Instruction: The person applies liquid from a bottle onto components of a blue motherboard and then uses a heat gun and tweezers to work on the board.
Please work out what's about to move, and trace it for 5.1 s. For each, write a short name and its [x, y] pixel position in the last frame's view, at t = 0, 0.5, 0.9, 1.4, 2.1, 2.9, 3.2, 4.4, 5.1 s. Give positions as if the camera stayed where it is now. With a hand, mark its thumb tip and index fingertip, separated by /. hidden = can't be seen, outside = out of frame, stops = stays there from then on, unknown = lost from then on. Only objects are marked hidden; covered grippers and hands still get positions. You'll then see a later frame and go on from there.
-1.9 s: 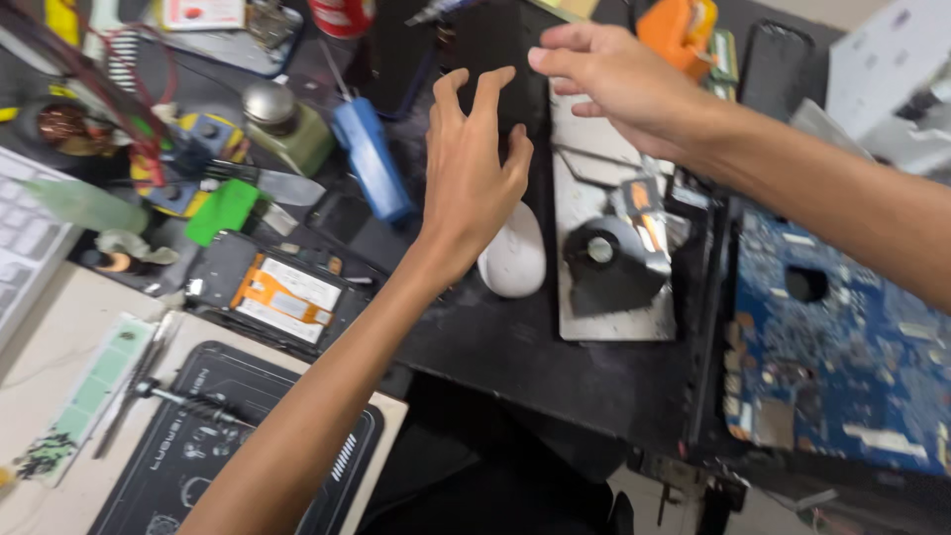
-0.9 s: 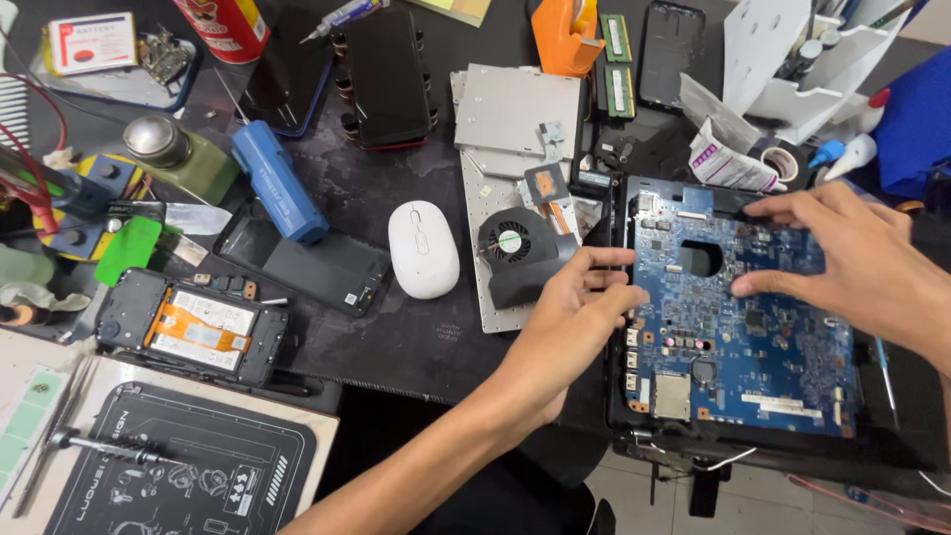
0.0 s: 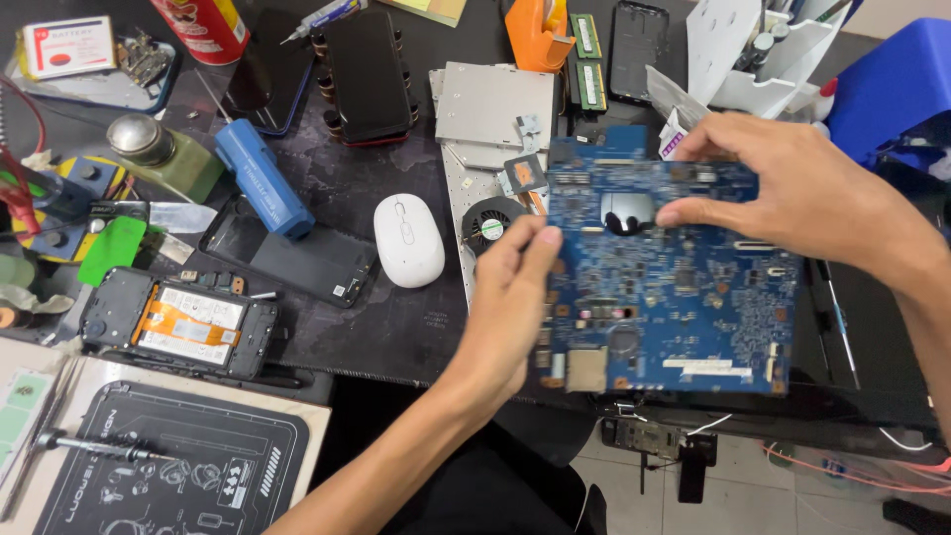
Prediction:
blue laptop motherboard: [669, 270] [331, 385] outside outside outside outside stops
left hand: [554, 233]/[578, 239] [181, 414]/[223, 394] outside outside outside outside outside outside outside
right hand: [670, 227]/[687, 160] [404, 231]/[382, 208] [217, 486]/[104, 410] outside outside outside outside outside outside

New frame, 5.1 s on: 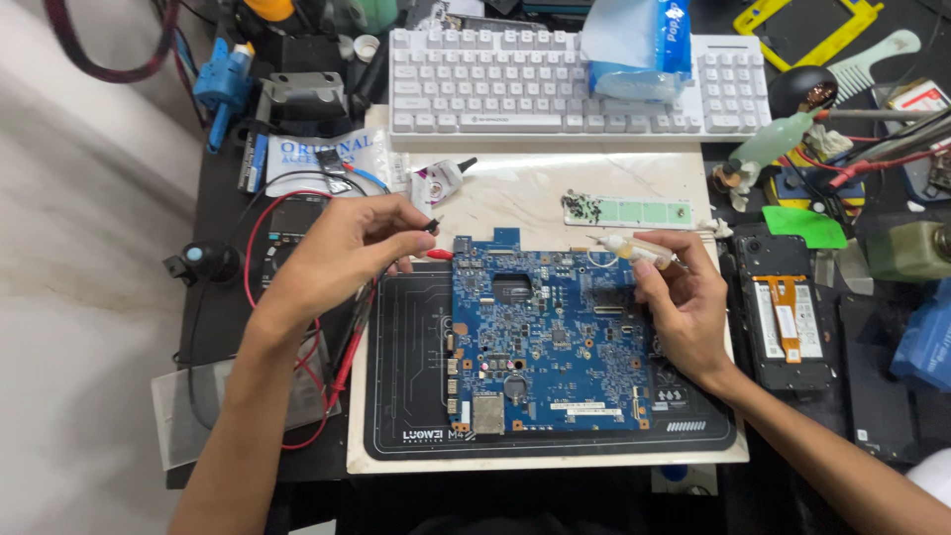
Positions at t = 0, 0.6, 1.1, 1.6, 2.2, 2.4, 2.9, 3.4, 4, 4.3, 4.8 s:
small needle-tip bottle of yellow liquid: [642, 250] [640, 244] [637, 246] [640, 247] [695, 231] [694, 224] [639, 259] [599, 284] [583, 280] stops
black alligator clip lead: [431, 226] hidden hidden hidden [371, 227] stops
left hand: [429, 242]/[433, 239] [320, 177]/[307, 168] [384, 215]/[361, 161] [378, 221]/[388, 202] [513, 274]/[502, 236] [523, 283]/[512, 242] [511, 280]/[504, 246] [505, 277]/[505, 249] stops
right hand: [638, 268]/[639, 243] [636, 263]/[640, 234] [634, 264]/[637, 234] [636, 266]/[639, 235] [696, 245]/[691, 220] [708, 237]/[693, 223] [638, 273]/[638, 248] [597, 294]/[592, 275] [577, 289]/[579, 273] stops

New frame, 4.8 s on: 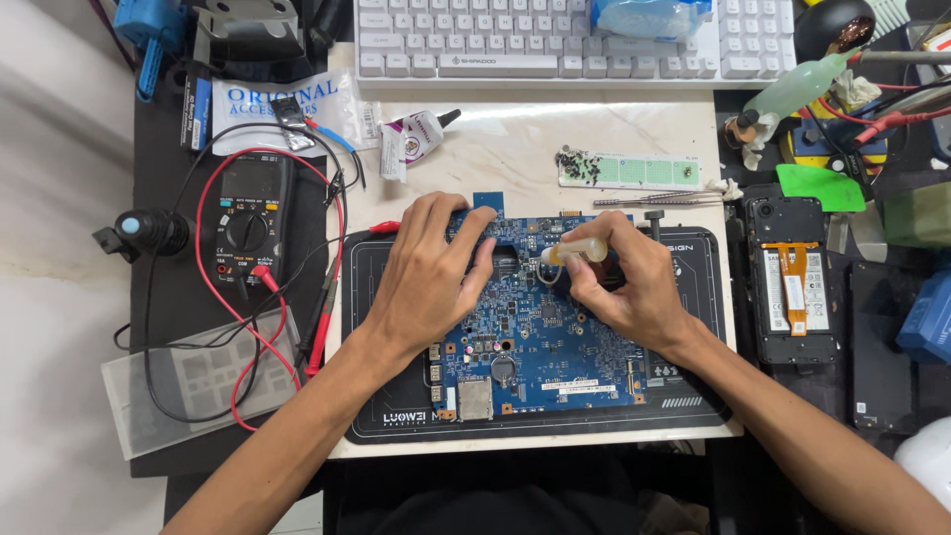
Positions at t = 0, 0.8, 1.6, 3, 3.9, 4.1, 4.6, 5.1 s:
small needle-tip bottle of yellow liquid: [580, 251] [579, 252] [576, 254] [581, 250] [578, 252] [591, 244] [695, 122] [671, 108]
right hand: [570, 260]/[574, 242] [570, 259]/[573, 244] [570, 263]/[573, 248] [572, 256]/[577, 242] [571, 259]/[574, 246] [581, 247]/[587, 235] [688, 151]/[698, 109] [659, 123]/[681, 98]

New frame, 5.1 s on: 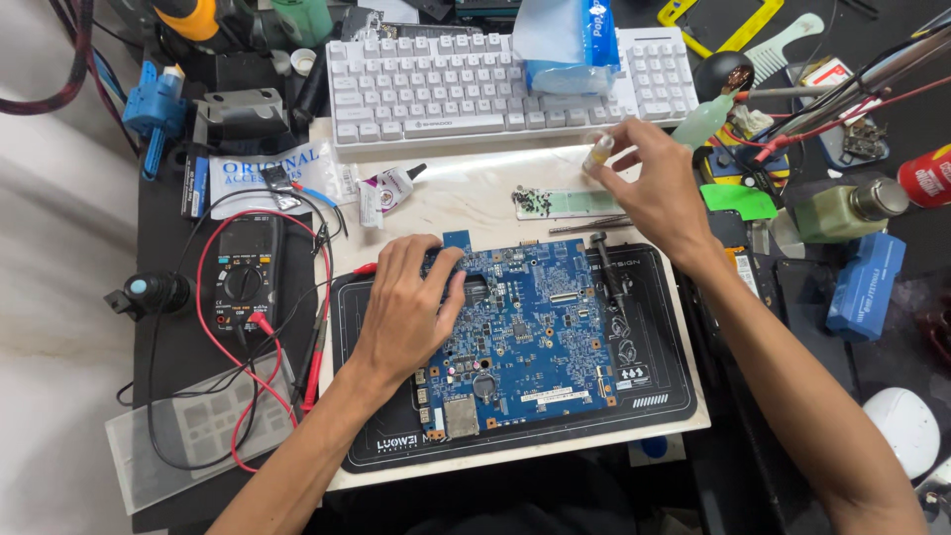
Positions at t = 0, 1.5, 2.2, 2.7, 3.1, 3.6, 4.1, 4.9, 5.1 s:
black and orange heat gun: [184, 12] [179, 9] outside [601, 138] [620, 155] [612, 153] [579, 143] [312, 161] [346, 158]
metal tweezers: [591, 226] [603, 241] [794, 219] [767, 247] [772, 247] [768, 245] [767, 239] [576, 239] [575, 231]
left hand: [460, 278]/[456, 255] outside [138, 12]/[195, 8] [673, 166]/[652, 138] [680, 181]/[660, 147] [667, 177]/[651, 140] [641, 174]/[625, 127] [397, 199]/[374, 149] [413, 191]/[389, 138]
right hand: [589, 165]/[603, 144] [627, 262]/[635, 237] [765, 240]/[758, 223] [743, 266]/[743, 247] [743, 267]/[748, 246] [738, 265]/[743, 242] [742, 257]/[739, 239] [594, 234]/[574, 236] [586, 235]/[578, 225]

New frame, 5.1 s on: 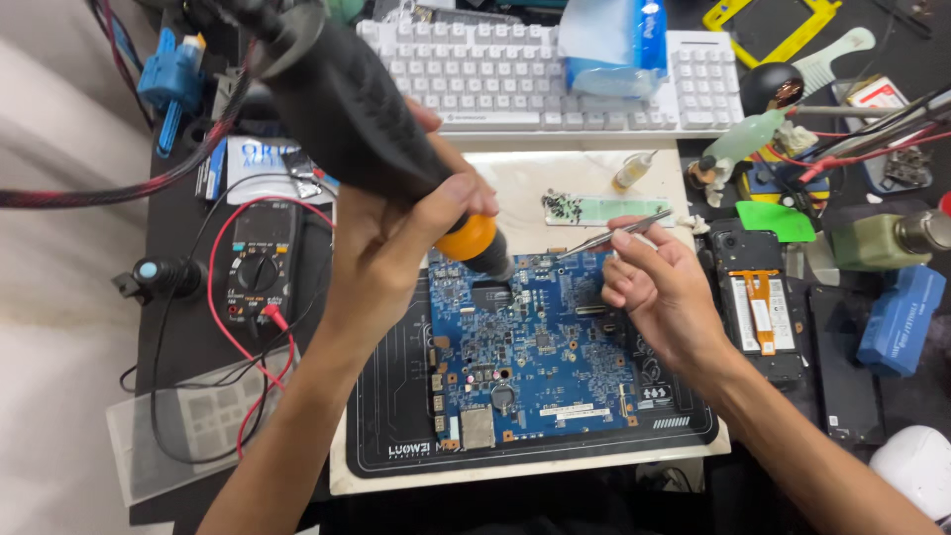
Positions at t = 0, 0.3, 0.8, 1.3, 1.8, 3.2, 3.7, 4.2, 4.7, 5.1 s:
black and orange heat gun: [383, 141] [408, 138] [441, 159] [443, 170] [448, 170] [449, 173] [450, 175] [443, 168] [442, 167] [450, 174]
metal tweezers: [615, 233] [626, 236] [631, 256] stops
left hand: [457, 183]/[433, 122] [480, 182]/[463, 133] [502, 195]/[485, 141] [497, 193]/[481, 151] [498, 189]/[485, 154] [499, 194]/[486, 152] [502, 197]/[488, 157] [493, 191]/[476, 151] [493, 195]/[483, 153] [498, 198]/[488, 157]
right hand: [624, 237]/[613, 226] [619, 245]/[624, 225] [615, 276]/[621, 253] stops

